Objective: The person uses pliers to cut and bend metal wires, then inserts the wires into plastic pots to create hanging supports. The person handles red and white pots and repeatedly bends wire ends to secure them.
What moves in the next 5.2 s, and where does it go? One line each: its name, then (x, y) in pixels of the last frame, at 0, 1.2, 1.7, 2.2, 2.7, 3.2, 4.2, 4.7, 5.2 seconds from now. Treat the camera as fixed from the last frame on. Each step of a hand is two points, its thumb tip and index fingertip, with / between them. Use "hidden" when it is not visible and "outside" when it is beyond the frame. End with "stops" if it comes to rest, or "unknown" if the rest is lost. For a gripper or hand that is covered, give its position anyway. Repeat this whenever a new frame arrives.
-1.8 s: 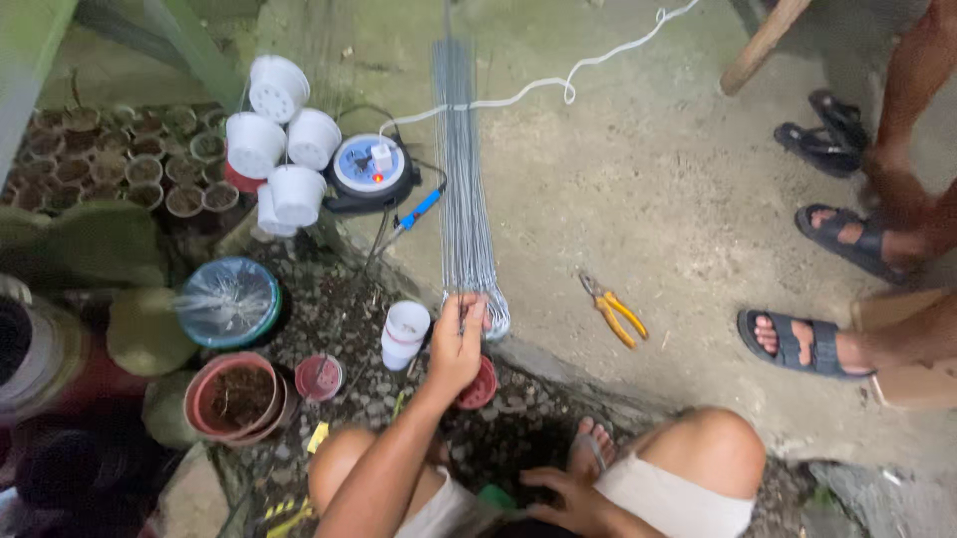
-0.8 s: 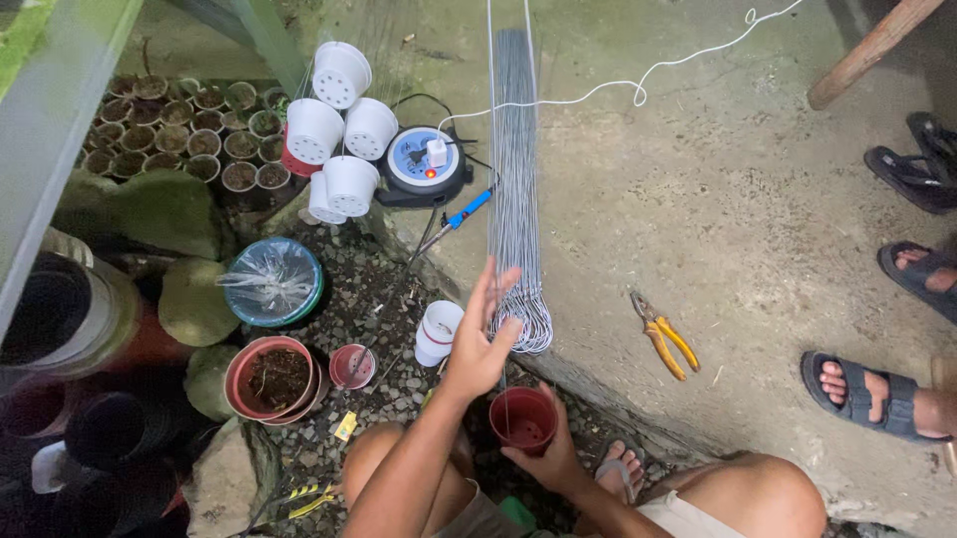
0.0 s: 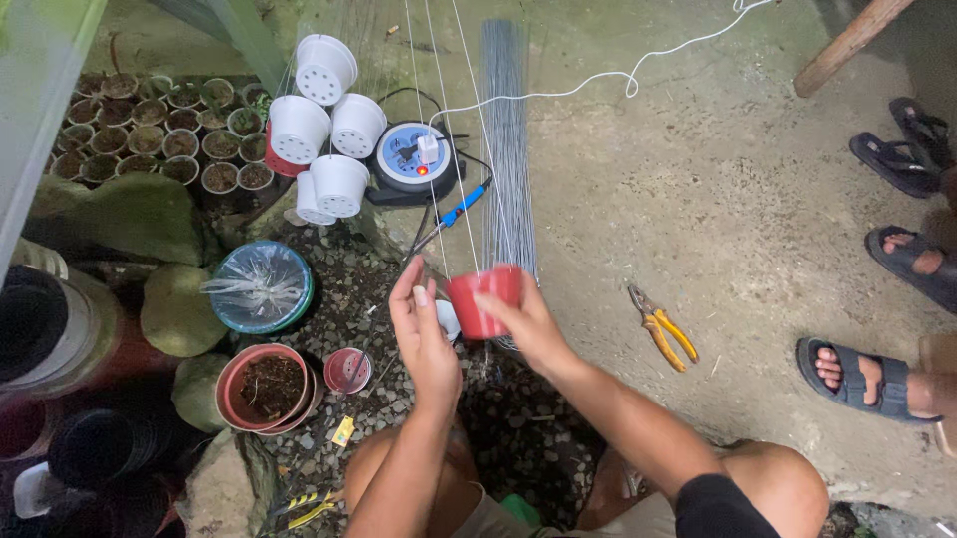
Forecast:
small red plastic pot with wire hanger: (484, 302) (406, 124) (504, 211) (773, 463) outside (806, 513) (506, 188) (482, 179) (480, 175)
left hand: (417, 294)/(417, 264) (457, 328)/(463, 310) (528, 342)/(534, 334) (519, 317)/(525, 310) (484, 287)/(489, 283) (483, 297)/(487, 293) (578, 366)/(574, 357) (575, 367)/(573, 358) (544, 425)/(536, 382)
right hand: (485, 298)/(495, 268) (396, 96)/(400, 106) (532, 204)/(513, 191) (832, 479)/(757, 410) outside (826, 508)/(798, 470) (504, 159)/(498, 170) (479, 155)/(517, 167) (604, 317)/(610, 318)

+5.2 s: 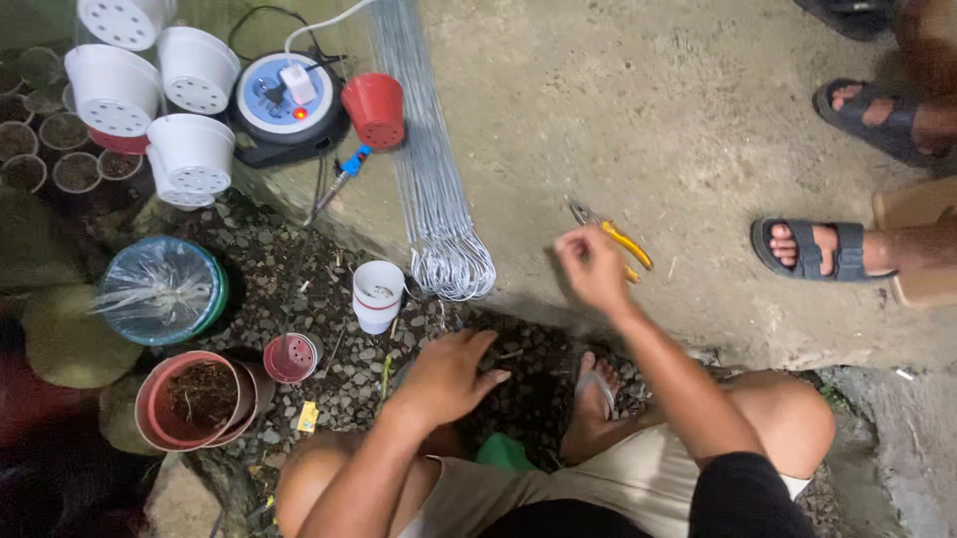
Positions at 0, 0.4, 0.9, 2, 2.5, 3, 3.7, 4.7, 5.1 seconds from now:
three-strand metal wire hanger with hook: hidden hidden hidden hidden hidden hidden (494, 316) outside (870, 203)
left hand: (505, 372)/(491, 329) (428, 322)/(410, 289) (434, 310)/(413, 278) (457, 284)/(447, 263) (443, 275)/(444, 257) (443, 274)/(440, 252) (457, 285)/(472, 258) (827, 260)/outside unknown
right hand: (552, 244)/(559, 243) (431, 286)/(421, 269) (464, 235)/(481, 220) (473, 255)/(484, 259) (456, 301)/(464, 292) (475, 312)/(482, 305) (502, 398)/(518, 390) outside (679, 292)/(673, 262)

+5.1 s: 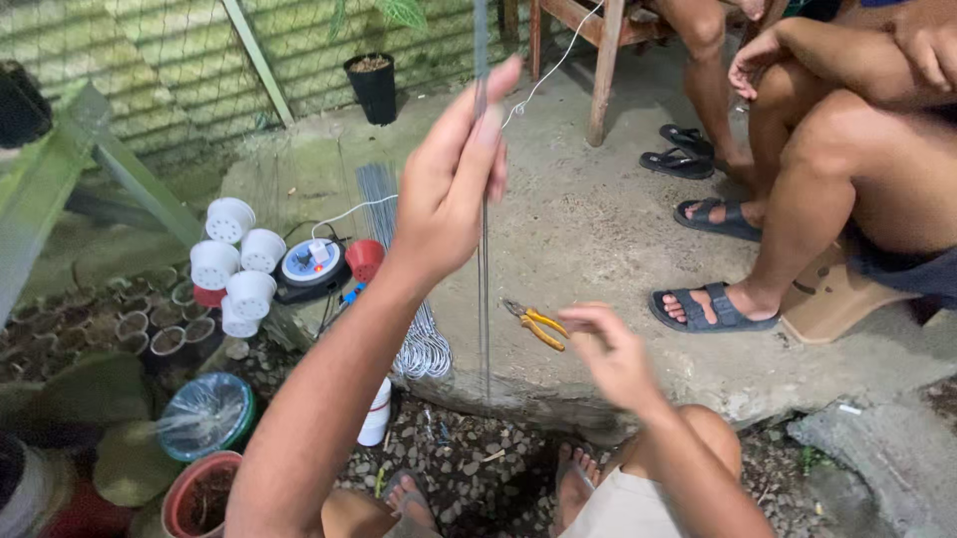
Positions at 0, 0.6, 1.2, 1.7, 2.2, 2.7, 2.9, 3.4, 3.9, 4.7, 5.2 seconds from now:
three-strand metal wire hanger with hook: (483, 194) (470, 247) (450, 254) (457, 274) (441, 290) (424, 302) (416, 307) (393, 301) (415, 308) (408, 307) (419, 305)
left hand: (491, 132)/(503, 73) (473, 231)/(487, 197) (439, 187)/(451, 160) (440, 214)/(457, 182) (418, 226)/(434, 194) (403, 248)/(416, 212) (387, 254)/(405, 243) (367, 245)/(378, 227) (419, 271)/(410, 244) (403, 268)/(404, 255) (407, 265)/(407, 229)
right hand: (577, 338)/(567, 317) (465, 349)/(450, 353) (480, 361)/(464, 354) (478, 358)/(472, 363) (465, 350)/(464, 342) (447, 356)/(454, 353) (447, 362)/(453, 357) (441, 366)/(443, 362) (439, 363)/(457, 349) (429, 357)/(441, 351) (447, 347)/(449, 335)

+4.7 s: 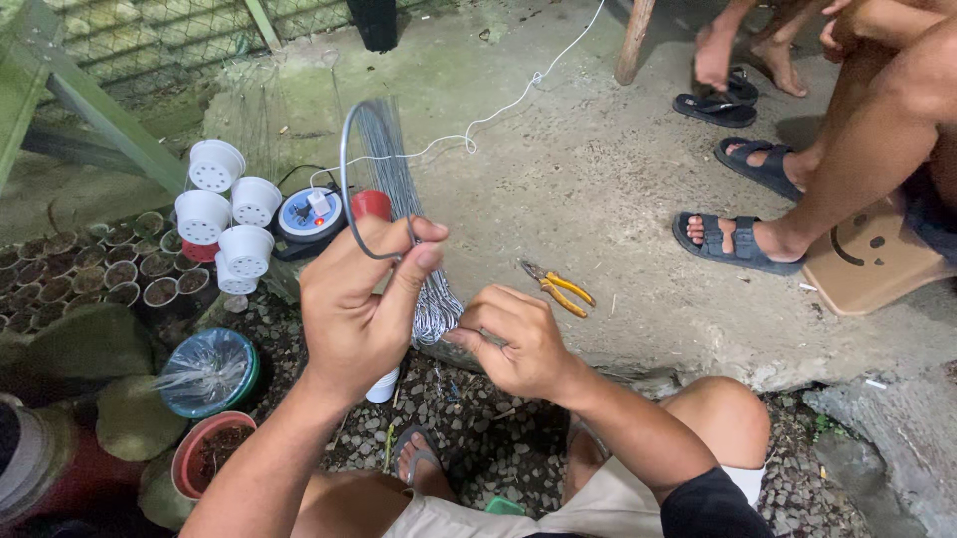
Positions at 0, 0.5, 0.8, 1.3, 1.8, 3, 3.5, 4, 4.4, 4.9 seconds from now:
three-strand metal wire hanger with hook: (431, 287) (441, 282) (447, 282) (434, 298) (412, 267) (536, 269) (523, 291) (513, 297) (511, 281) (517, 306)
left hand: (429, 247)/(430, 231) (432, 241)/(432, 197) (440, 245)/(451, 206) (428, 259)/(438, 236) (392, 220)/(403, 193) (532, 395)/(526, 383) (501, 376)/(512, 381) (494, 353)/(505, 361) (495, 380)/(502, 378) (517, 428)/(530, 424)
right hand: (451, 337)/(465, 332) (468, 323)/(470, 309) (467, 339)/(472, 329) (463, 359)/(459, 348) (465, 390)/(460, 381) (514, 267)/(508, 267) (513, 262)/(504, 260) (508, 349)/(503, 335) (511, 338)/(502, 328) (548, 309)/(574, 277)

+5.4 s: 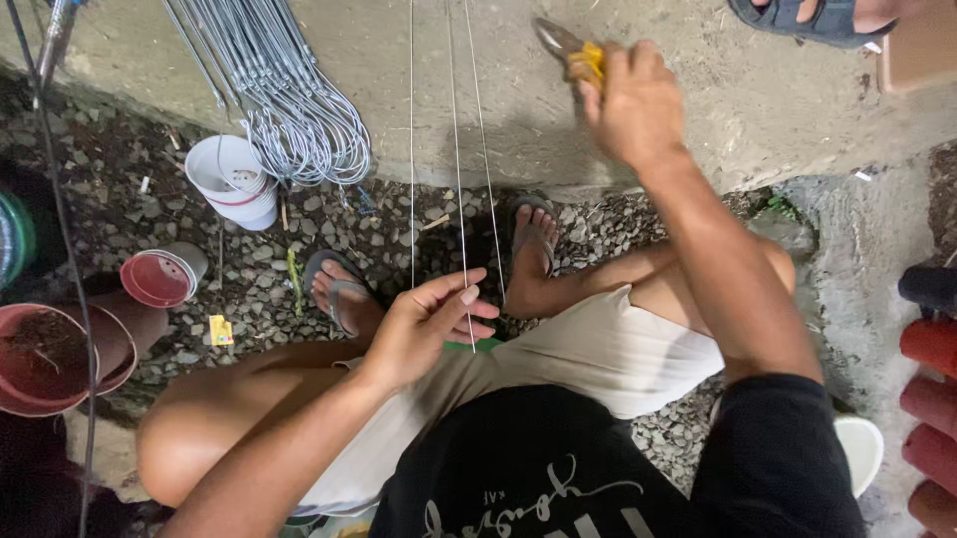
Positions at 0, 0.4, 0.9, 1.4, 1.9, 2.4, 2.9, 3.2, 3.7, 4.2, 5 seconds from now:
three-strand metal wire hanger with hook: (456, 127) (460, 165) (457, 144) (461, 148) (443, 141) (457, 152) (455, 145) (453, 148) (453, 163) (462, 174) (470, 216)
yellow-handled pliers: (586, 63) (596, 269) (487, 225) (565, 130) (584, 75) (584, 75) (584, 75) (584, 75) (582, 90) (638, 122) (579, 380)
left hand: (468, 295)/(483, 273) (467, 318)/(487, 301) (475, 314)/(493, 301) (474, 319)/(490, 306) (463, 330)/(480, 316) (472, 328)/(487, 324) (471, 328)/(485, 325) (470, 327)/(486, 319) (468, 333)/(485, 322) (479, 339)/(496, 328) (489, 365)/(504, 345)
right hand: (582, 79)/(615, 42) (605, 302)/(599, 290) (470, 259)/(475, 256) (544, 151)/(554, 155) (481, 203)/(476, 199) (462, 262)/(460, 259) (460, 263)/(460, 260) (509, 185)/(521, 176) (556, 96)/(605, 52) (643, 139)/(642, 120) (595, 409)/(568, 387)

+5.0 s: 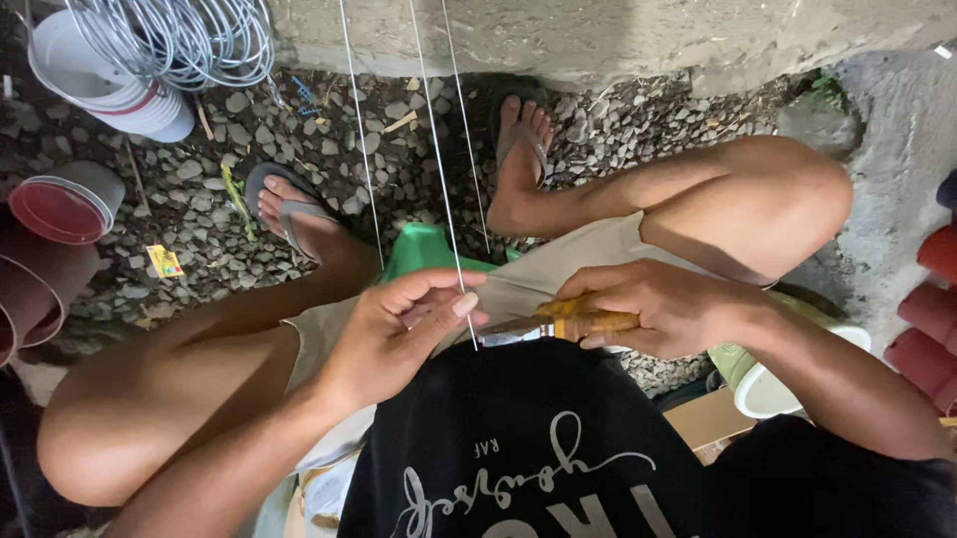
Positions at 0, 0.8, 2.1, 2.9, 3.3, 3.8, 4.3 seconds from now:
three-strand metal wire hanger with hook: (431, 120) (435, 123) (426, 102) (417, 118) (414, 114) (414, 108) (419, 98)
yellow-handled pliers: (565, 318) (556, 325) (534, 303) (533, 332) (535, 331) (535, 331) (530, 309)
left hand: (462, 307)/(480, 280) (462, 309)/(481, 281) (456, 289)/(471, 280) (442, 298)/(459, 281) (442, 298)/(460, 283) (443, 299)/(458, 292) (444, 290)/(459, 285)
right hand: (582, 347)/(553, 323) (587, 351)/(561, 331) (567, 291)/(562, 260) (561, 343)/(571, 361) (559, 338)/(561, 357) (558, 357)/(558, 359) (545, 336)/(552, 315)

